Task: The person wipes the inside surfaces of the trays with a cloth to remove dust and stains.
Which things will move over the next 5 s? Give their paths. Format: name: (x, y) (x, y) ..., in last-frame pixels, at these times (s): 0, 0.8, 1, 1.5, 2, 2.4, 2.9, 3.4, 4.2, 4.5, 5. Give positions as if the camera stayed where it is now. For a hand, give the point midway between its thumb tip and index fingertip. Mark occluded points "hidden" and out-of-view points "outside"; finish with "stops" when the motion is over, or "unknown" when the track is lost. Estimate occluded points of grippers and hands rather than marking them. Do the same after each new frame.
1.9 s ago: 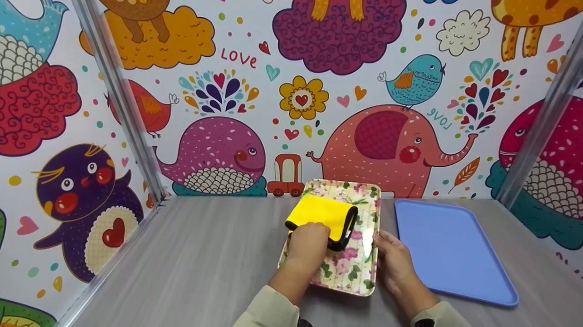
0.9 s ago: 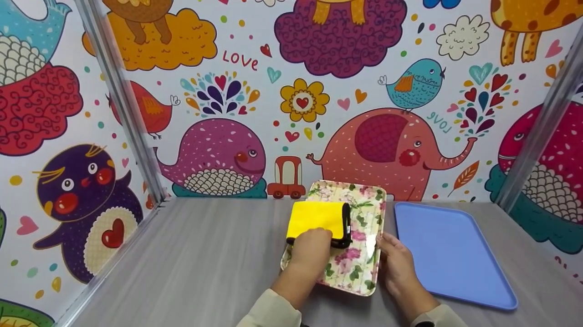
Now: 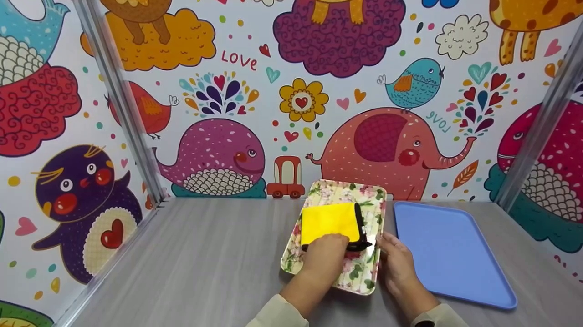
yellow cloth with black trim: (332, 225) (345, 231) (345, 231) (342, 230) (334, 227) (327, 225) (324, 224) (321, 222) (322, 225) (325, 227) (335, 231)
left hand: (341, 254) (357, 262) (354, 263) (349, 264) (336, 255) (332, 252) (330, 252) (324, 247) (331, 251) (337, 254) (351, 262)

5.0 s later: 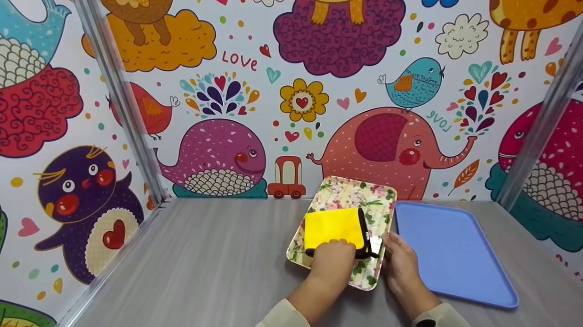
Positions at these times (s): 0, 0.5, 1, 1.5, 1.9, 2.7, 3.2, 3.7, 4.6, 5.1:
yellow cloth with black trim: (336, 231) (345, 236) (348, 237) (341, 236) (331, 232) (313, 230) (312, 234) (318, 237) (340, 247) (338, 246)
left hand: (352, 262) (355, 264) (356, 266) (343, 265) (336, 265) (318, 260) (317, 261) (326, 266) (345, 279) (341, 277)

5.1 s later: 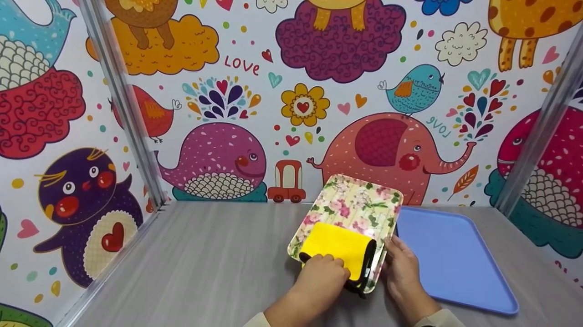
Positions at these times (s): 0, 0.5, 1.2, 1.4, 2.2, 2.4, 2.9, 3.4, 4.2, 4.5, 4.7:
floral tray: (347, 232) (344, 234) (342, 236) (341, 236) (321, 244) (312, 245) (306, 245) (308, 246) stops
yellow cloth with black trim: (338, 251) (317, 245) (296, 239) (291, 235) (290, 227) (289, 225) (293, 232) (296, 234) (299, 237) stops
left hand: (341, 282) (318, 273) (296, 266) (292, 262) (279, 231) (279, 229) (282, 231) (286, 236) (290, 239) stops
right hand: (387, 239) (383, 240) (382, 239) (381, 240) (359, 243) (350, 243) (340, 241) (338, 246) (343, 255) (344, 252) (351, 248)

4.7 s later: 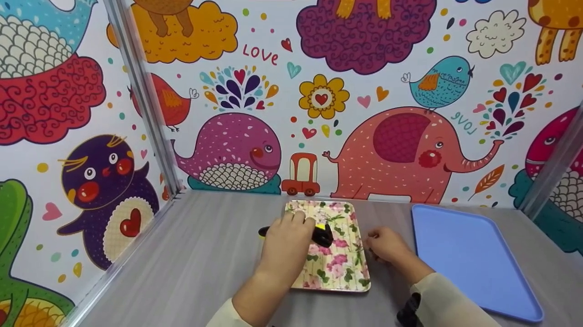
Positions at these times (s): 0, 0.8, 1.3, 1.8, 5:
right hand: (366, 244) (435, 225) (488, 227) (518, 244) unknown

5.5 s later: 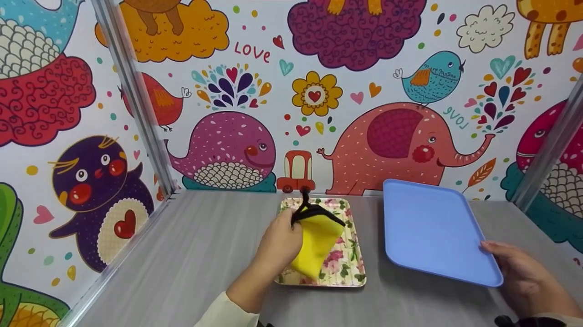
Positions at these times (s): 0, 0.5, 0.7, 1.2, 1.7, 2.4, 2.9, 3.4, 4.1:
yellow cloth with black trim: (315, 238) (315, 231) (311, 219) (318, 197) (363, 219) (361, 226) (360, 225) (358, 224) (369, 232)
blue plastic tray: hidden (416, 229) (409, 228) (402, 224) (402, 223) (402, 221) (402, 215) (397, 215) (389, 218)
left hand: (300, 222) (303, 215) (299, 206) (319, 196) (368, 228) (369, 254) (369, 253) (370, 252) (384, 261)

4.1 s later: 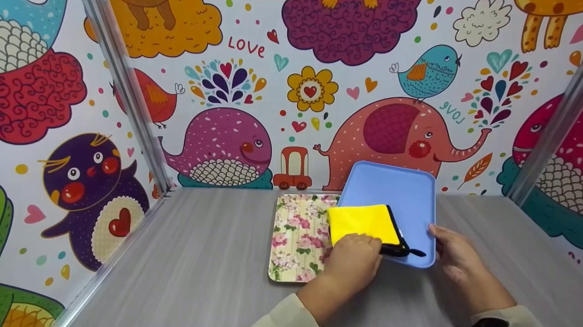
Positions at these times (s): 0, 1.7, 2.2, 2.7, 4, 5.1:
yellow cloth with black trim: (365, 228) (395, 237) (387, 229) (371, 217) (345, 198) (372, 209)
left hand: (380, 257) (407, 267) (393, 259) (377, 246) (349, 225) (384, 232)

